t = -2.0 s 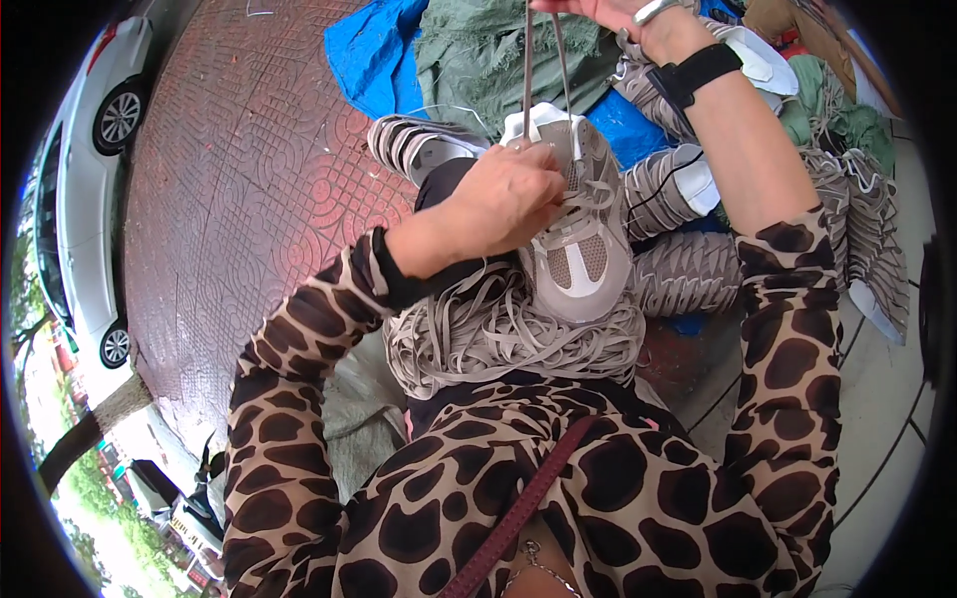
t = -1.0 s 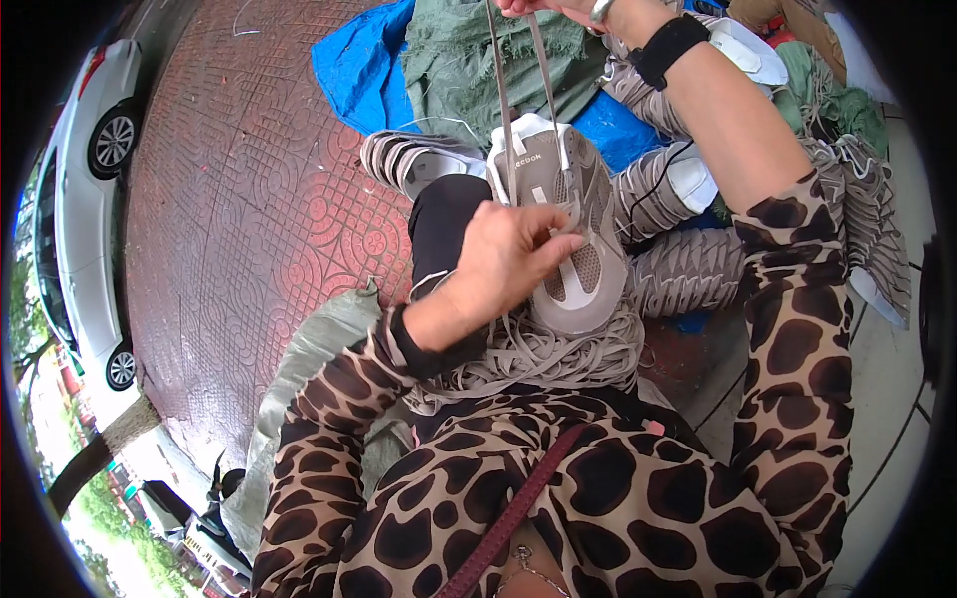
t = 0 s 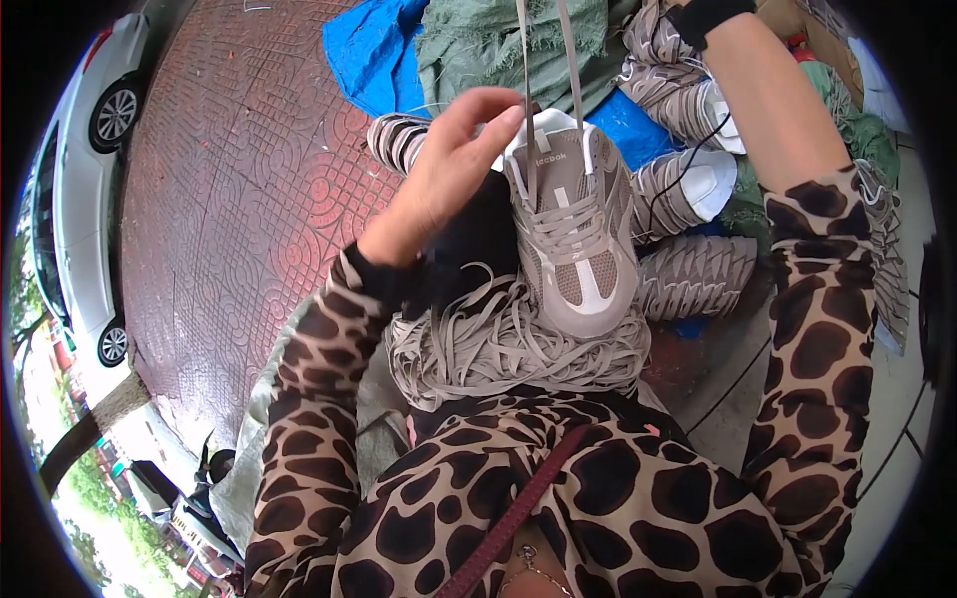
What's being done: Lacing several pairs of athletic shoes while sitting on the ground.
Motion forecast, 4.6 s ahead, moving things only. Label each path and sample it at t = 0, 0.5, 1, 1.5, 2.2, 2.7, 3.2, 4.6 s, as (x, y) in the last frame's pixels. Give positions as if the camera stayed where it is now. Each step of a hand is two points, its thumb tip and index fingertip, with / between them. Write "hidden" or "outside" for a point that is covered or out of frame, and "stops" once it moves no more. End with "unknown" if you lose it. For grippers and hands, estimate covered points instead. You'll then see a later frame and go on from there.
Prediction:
left hand: (513, 130)/(512, 117) (640, 62)/(636, 100) (425, 191)/(431, 197) (547, 161)/(545, 170) (541, 193)/(530, 187) (542, 192)/(536, 189) (559, 181)/(541, 185) (246, 220)/(249, 254)
right hand: outside outside (642, 154)/(651, 187) (568, 173)/(590, 199) (583, 190)/(570, 195) (595, 192)/(571, 190) (571, 179)/(578, 170) (469, 170)/(456, 169)

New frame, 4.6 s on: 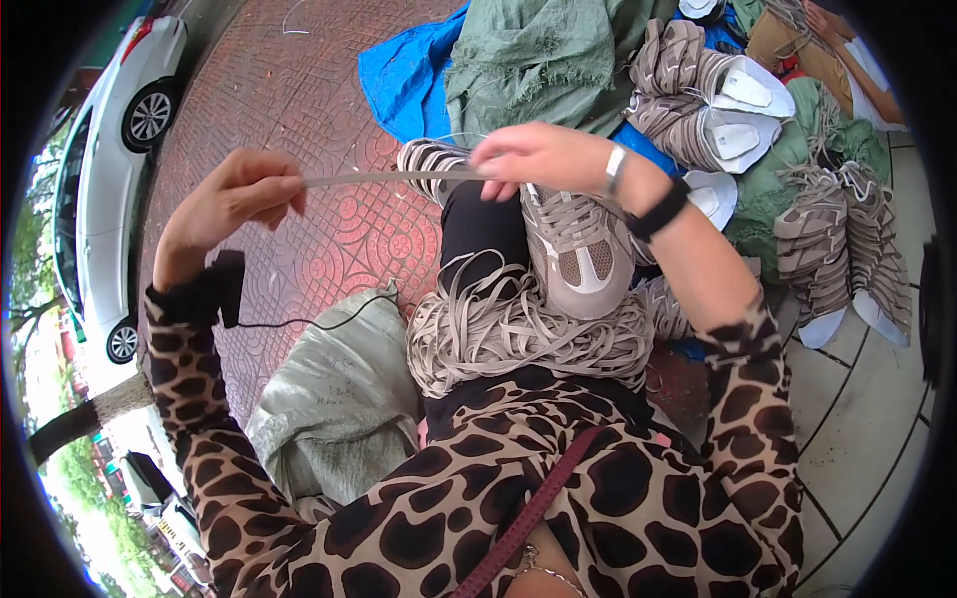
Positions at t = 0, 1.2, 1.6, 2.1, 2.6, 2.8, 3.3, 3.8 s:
left hand: (302, 184)/(297, 218) (555, 201)/(550, 187) (556, 202)/(549, 194) (554, 206)/(548, 195) (423, 190)/(424, 181) (271, 275)/(266, 275) (256, 310)/(261, 303) (526, 220)/(526, 182)
right hand: (493, 168)/(481, 171) (591, 185)/(594, 182) (588, 186)/(594, 185) (583, 186)/(585, 181) (626, 203)/(635, 194) (623, 229)/(630, 226) (736, 260)/(735, 248) (603, 184)/(601, 175)

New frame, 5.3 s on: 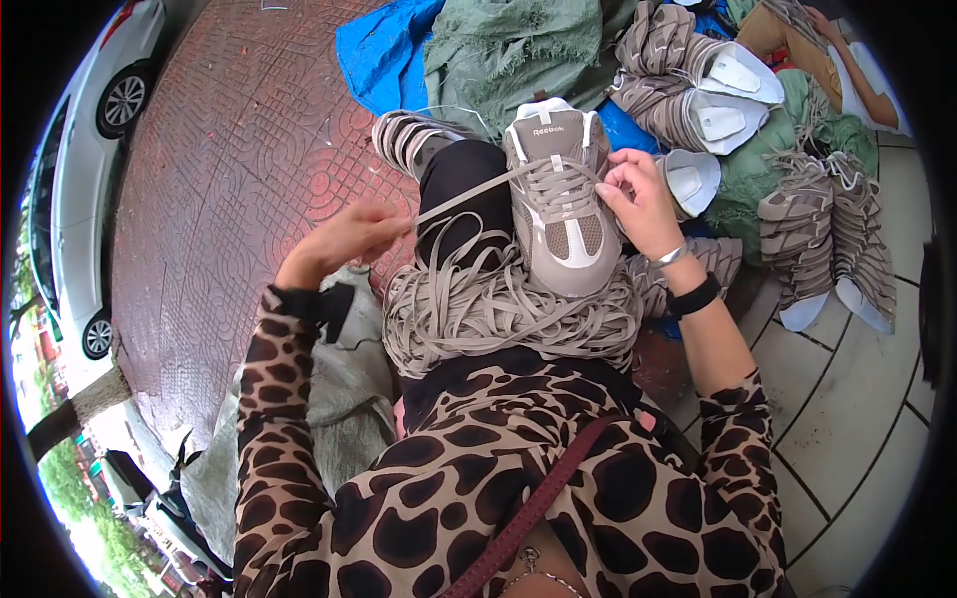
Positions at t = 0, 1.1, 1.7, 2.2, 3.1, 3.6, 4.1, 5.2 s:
left hand: (408, 222)/(400, 249) (263, 308)/(267, 303) (477, 154)/(484, 147) (504, 179)/(496, 183) (510, 178)/(520, 166) (542, 59)/(538, 57) outside (509, 155)/(508, 153)
right hand: (605, 185)/(612, 176) (804, 254)/(800, 247) (614, 155)/(612, 159) (609, 160)/(614, 161) (599, 157)/(592, 139) (545, 27)/(545, 37) outside (563, 17)/(554, 38)

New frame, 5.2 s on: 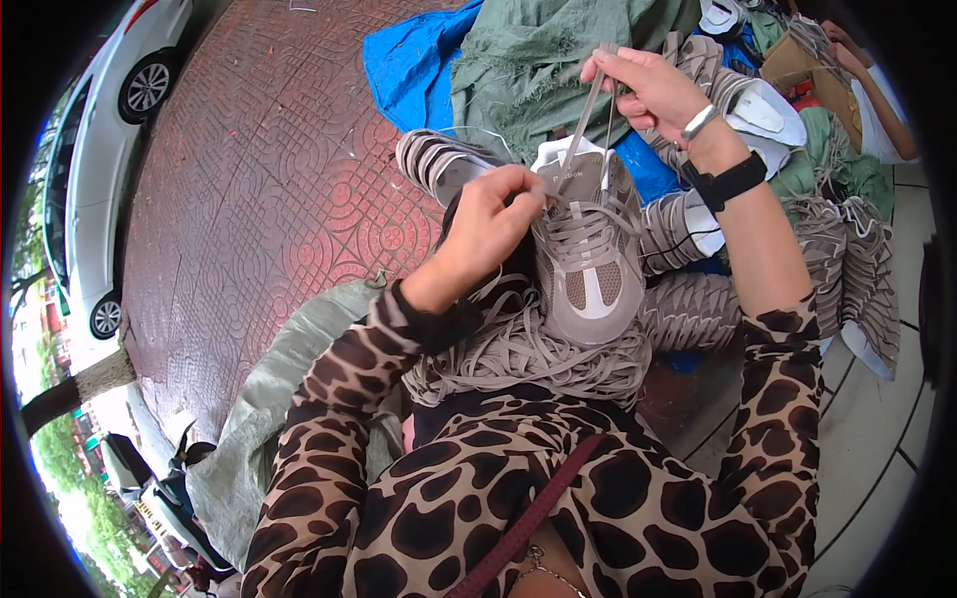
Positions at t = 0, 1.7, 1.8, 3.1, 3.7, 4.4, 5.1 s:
left hand: (536, 198)/(536, 195) (250, 177)/(259, 155) (254, 196)/(262, 176) (530, 207)/(522, 206) (543, 202)/(536, 200) (553, 204)/(549, 203) (557, 39)/(563, 48)
right hand: (601, 57)/(590, 78) (855, 216)/(853, 218) (854, 230)/(853, 229) (627, 188)/(640, 207) (625, 184)/(641, 190) (613, 191)/(622, 191) (580, 58)/(570, 55)

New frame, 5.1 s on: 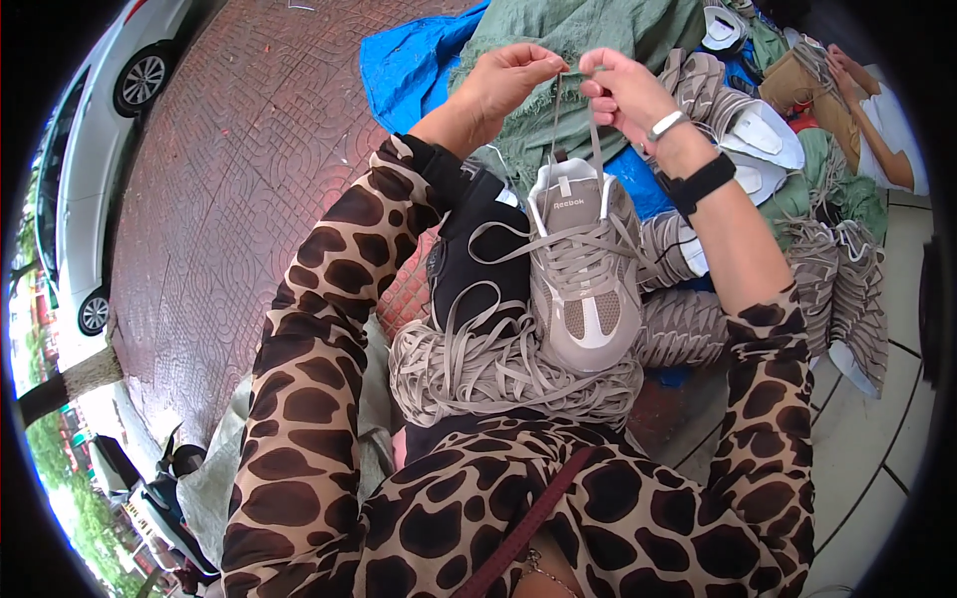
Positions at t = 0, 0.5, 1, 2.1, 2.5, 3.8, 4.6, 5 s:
taupe flat shoelace: (576, 254) (590, 257) (577, 248) (574, 257) (577, 256) (558, 261) (558, 257) (553, 250)
left hand: (561, 61)/(567, 69) (581, 44)/(604, 59) (437, 171)/(447, 177) (590, 217)/(594, 204) (583, 203)/(583, 196) (497, 211)/(498, 198) (537, 226)/(547, 196) (547, 238)/(534, 233)
right hand: (583, 80)/(572, 76) outside/(587, 4) (677, 176)/(667, 188) (617, 214)/(621, 218) (616, 203)/(620, 210) (572, 276)/(574, 268) (566, 273)/(569, 269) (558, 266)/(561, 258)

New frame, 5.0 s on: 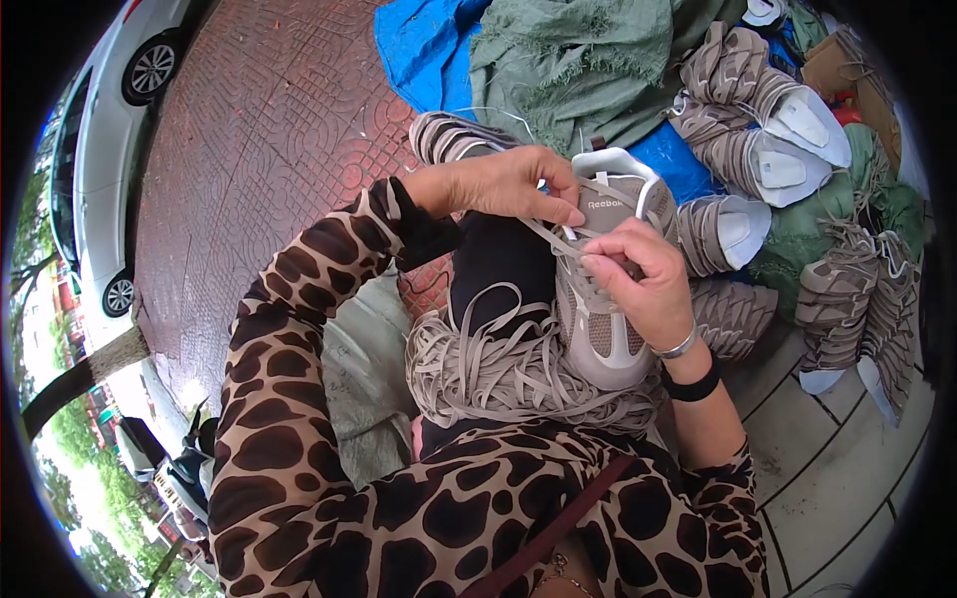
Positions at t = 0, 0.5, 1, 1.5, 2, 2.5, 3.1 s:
taupe Reebok shoe upper: (610, 262) (610, 270) (621, 268) (600, 260) (615, 262) (630, 210) (506, 172)
taupe flat shoelace: (585, 245) (594, 258) (615, 241) (592, 238) (607, 222) hidden hidden
stack of nested taupe shoe uppers: hidden hidden hidden hidden hidden (601, 214) (685, 132)
left hand: (578, 230)/(564, 222) (504, 119)/(499, 112) (558, 233)/(570, 224) (545, 259)/(549, 233) (612, 351)/(622, 308) (593, 242)/(593, 179) (449, 194)/(435, 152)
right hand: (590, 265)/(593, 257) (605, 250)/(598, 236) (676, 237)/(663, 215) (623, 248)/(621, 226) (645, 232)/(650, 207) (652, 225)/(657, 199) (732, 162)/(729, 150)

